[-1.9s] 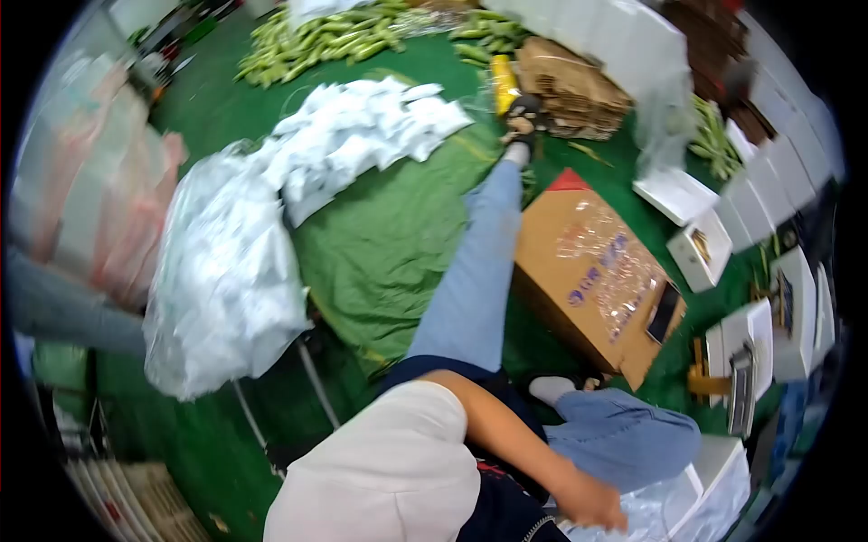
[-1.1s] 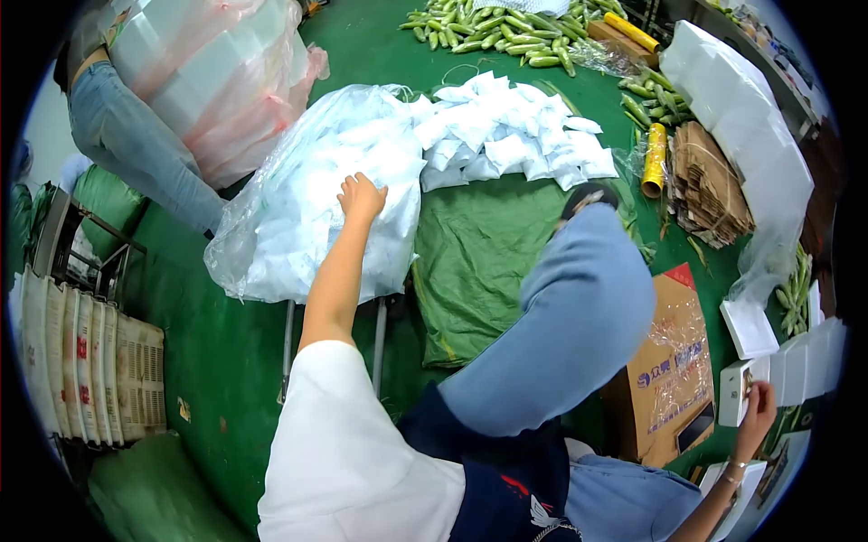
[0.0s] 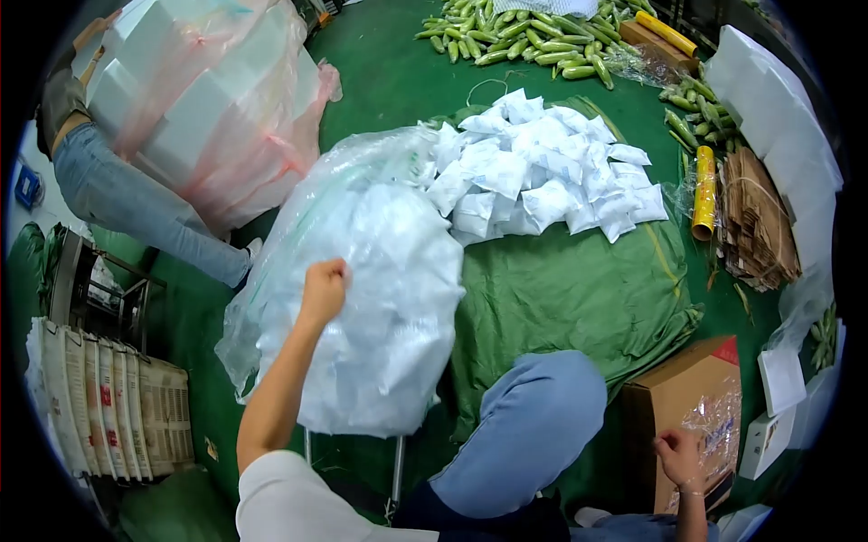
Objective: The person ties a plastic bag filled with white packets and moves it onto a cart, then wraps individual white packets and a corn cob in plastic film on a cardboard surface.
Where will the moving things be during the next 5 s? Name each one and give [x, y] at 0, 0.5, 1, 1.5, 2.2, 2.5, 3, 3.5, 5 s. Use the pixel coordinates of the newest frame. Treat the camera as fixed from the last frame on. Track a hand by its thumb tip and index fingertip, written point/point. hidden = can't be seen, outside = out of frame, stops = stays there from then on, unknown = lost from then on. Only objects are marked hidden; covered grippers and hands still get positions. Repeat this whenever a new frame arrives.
large clear plastic bag with green stripes: [373, 305] [363, 387] [353, 392] [354, 391] [369, 376] [377, 370] [376, 361] [370, 364] [366, 384]
left hand: [338, 278]/[342, 282] [373, 389]/[372, 392] [370, 409]/[371, 411] [348, 278]/[348, 276] [355, 288]/[355, 286] [363, 291]/[360, 293] [371, 315]/[366, 312] [349, 283]/[343, 285] [386, 301]/[380, 292]
right hand: [660, 439]/[659, 443] [469, 289]/[472, 286] [382, 289]/[394, 273] [378, 275]/[388, 272] [383, 299]/[383, 287] [388, 300]/[387, 287] [402, 286]/[407, 285] [384, 301]/[394, 294] [396, 286]/[393, 286]

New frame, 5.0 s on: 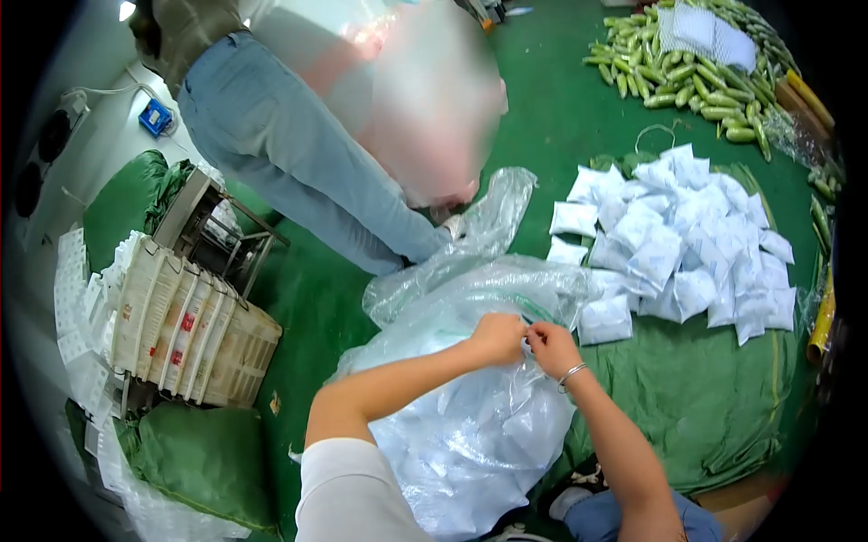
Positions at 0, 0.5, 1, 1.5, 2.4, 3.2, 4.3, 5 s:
large clear plastic bag with green stripes: [461, 420] [447, 415] [486, 401] [487, 399] [482, 404] [465, 418] [446, 456] [464, 450]
left hand: [516, 350]/[512, 339] [506, 348]/[504, 340] [504, 350]/[501, 344] [500, 351]/[500, 341] [496, 352]/[496, 342] [499, 346]/[494, 338] [315, 476]/[336, 475] [316, 429]/[326, 428]
right hand: [532, 338]/[527, 336] [517, 346]/[511, 335] [518, 341]/[517, 337] [516, 351]/[514, 341] [519, 336]/[516, 330] [526, 326]/[528, 315] [615, 434]/[610, 431] [725, 433]/[724, 432]

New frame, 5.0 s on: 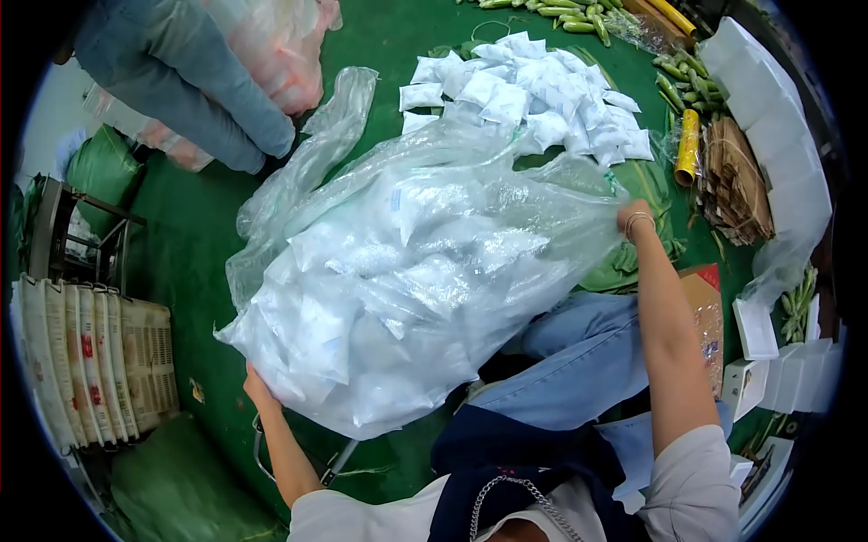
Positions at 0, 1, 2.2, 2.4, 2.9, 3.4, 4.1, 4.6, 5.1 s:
large clear plastic bag with green stripes: [400, 291] [412, 248] [339, 252] [303, 292] [480, 263] [479, 284] [473, 289] [498, 253] [494, 239]
black platform cart with metal handle: [325, 450] [325, 450] [317, 381] [324, 373] [375, 286] [359, 372] stops
left hand: [249, 362]/[257, 360] [272, 303]/[282, 306] [324, 346]/[309, 350] [322, 343]/[310, 350] [304, 342]/[292, 347] [402, 342]/[374, 296] [400, 172]/[393, 167] [390, 191]/[376, 183] [394, 202]/[385, 194]
right hand: [623, 214]/[621, 215] [737, 322]/[738, 310] [258, 297]/[260, 285] [253, 259]/[263, 253] [648, 146]/[668, 164] [494, 113]/[514, 120] [678, 318]/[669, 299] [571, 349]/[566, 348] [571, 338]/[567, 340]

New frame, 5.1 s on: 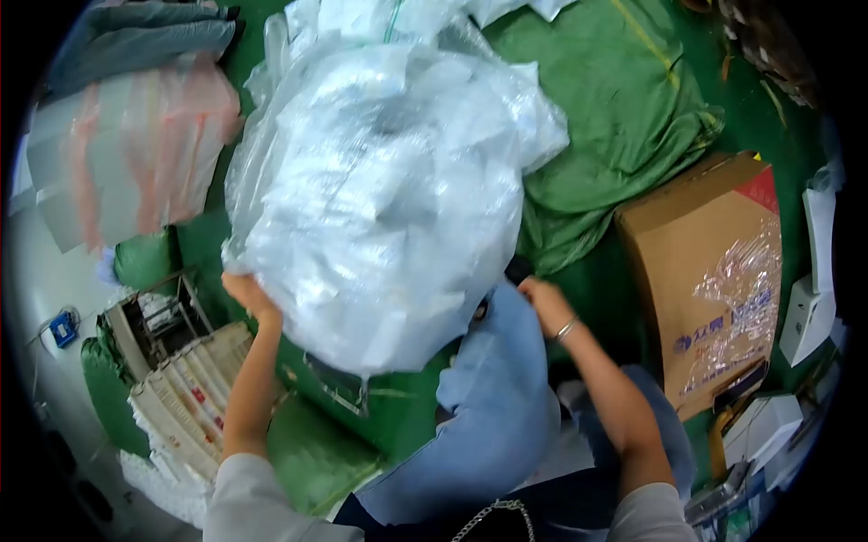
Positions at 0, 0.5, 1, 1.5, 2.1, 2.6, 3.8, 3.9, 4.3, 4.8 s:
large clear plastic bag with green stripes: [387, 203] [382, 242] [366, 250] [370, 230] [345, 232] [355, 225] hidden hidden hidden hidden
left hand: [246, 262]/[239, 257] [250, 268]/[245, 268] [249, 271]/[236, 265] [246, 269]/[239, 266] [241, 258]/[237, 250] [214, 258]/[222, 261] [36, 302]/[37, 313] [39, 359]/[40, 363] unknown
right hand: [517, 297]/[518, 295] [434, 392]/[428, 393] [408, 352]/[409, 345] [404, 351]/[407, 345] [396, 398]/[393, 387] [377, 405]/[377, 403] unknown

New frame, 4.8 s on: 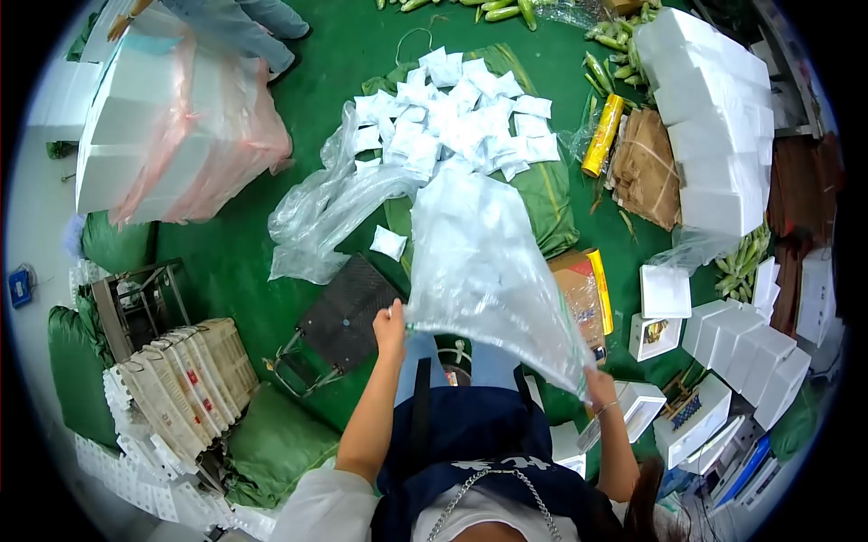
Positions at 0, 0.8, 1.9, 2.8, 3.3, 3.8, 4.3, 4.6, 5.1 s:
large clear plastic bag with green stripes: [486, 271] [481, 274] [441, 217] [281, 272] [252, 288] [295, 290] stops
left hand: [395, 299]/[400, 317] [445, 291]/[443, 293] [316, 148]/[328, 163] [149, 365]/[150, 354] [249, 414]/[236, 407] [352, 392]/[353, 392] [421, 375]/[417, 374] [430, 323]/[426, 323] [399, 277]/[392, 269]
right hand: [585, 368]/[582, 373] [532, 307]/[535, 308] [562, 216]/[551, 226] [251, 397]/[250, 389] [370, 402]/[376, 393] [487, 466]/[483, 467] [470, 409]/[472, 406] [484, 362]/[487, 359] [517, 357]/[522, 353]

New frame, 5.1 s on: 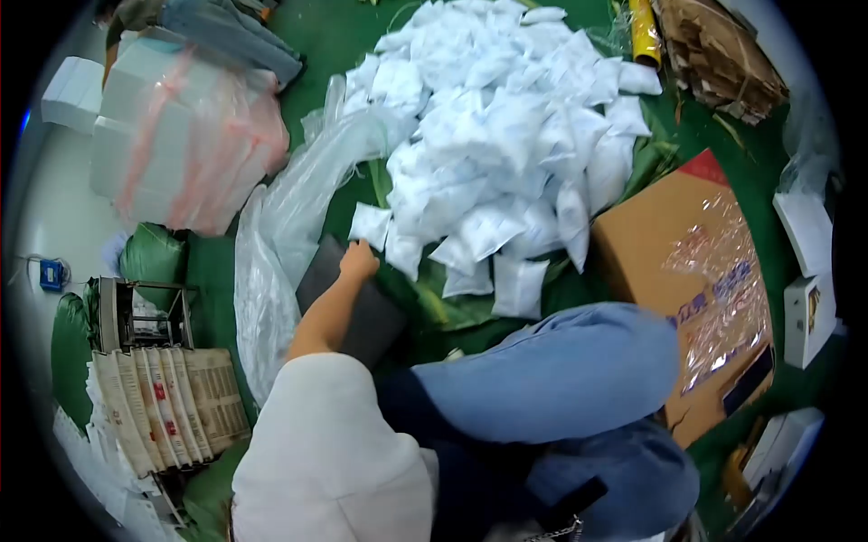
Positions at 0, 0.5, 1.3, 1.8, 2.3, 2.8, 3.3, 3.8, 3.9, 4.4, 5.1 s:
white ice packet: [370, 224] [372, 224] [801, 337] [746, 270] [734, 296] [747, 308] [666, 319] [707, 317] [698, 316] [530, 392] [657, 409]
sheet of clear plastic film: [712, 291] [712, 291] [712, 291] [709, 274] [723, 315] [736, 314] [655, 314] [700, 316] [690, 316] [529, 388] [653, 384]
left hand: [373, 260]/[364, 247] [379, 213]/[348, 239] [765, 408]/[821, 268] [667, 274]/[655, 247] [720, 312]/[762, 301] [730, 291]/[760, 292] [700, 331]/[685, 338] [707, 329]/[722, 292] [724, 325]/[724, 294] [555, 426]/[534, 437] [626, 428]/[650, 397]
right hand: [611, 414]/[620, 405] [628, 510]/[645, 504] [743, 427]/[820, 365] [723, 306]/[771, 285] [719, 311]/[741, 277] [763, 378]/[762, 373] [659, 372]/[716, 339] [742, 297]/[726, 278] [745, 289]/[724, 275] [698, 298]/[705, 277] [709, 423]/[700, 397]

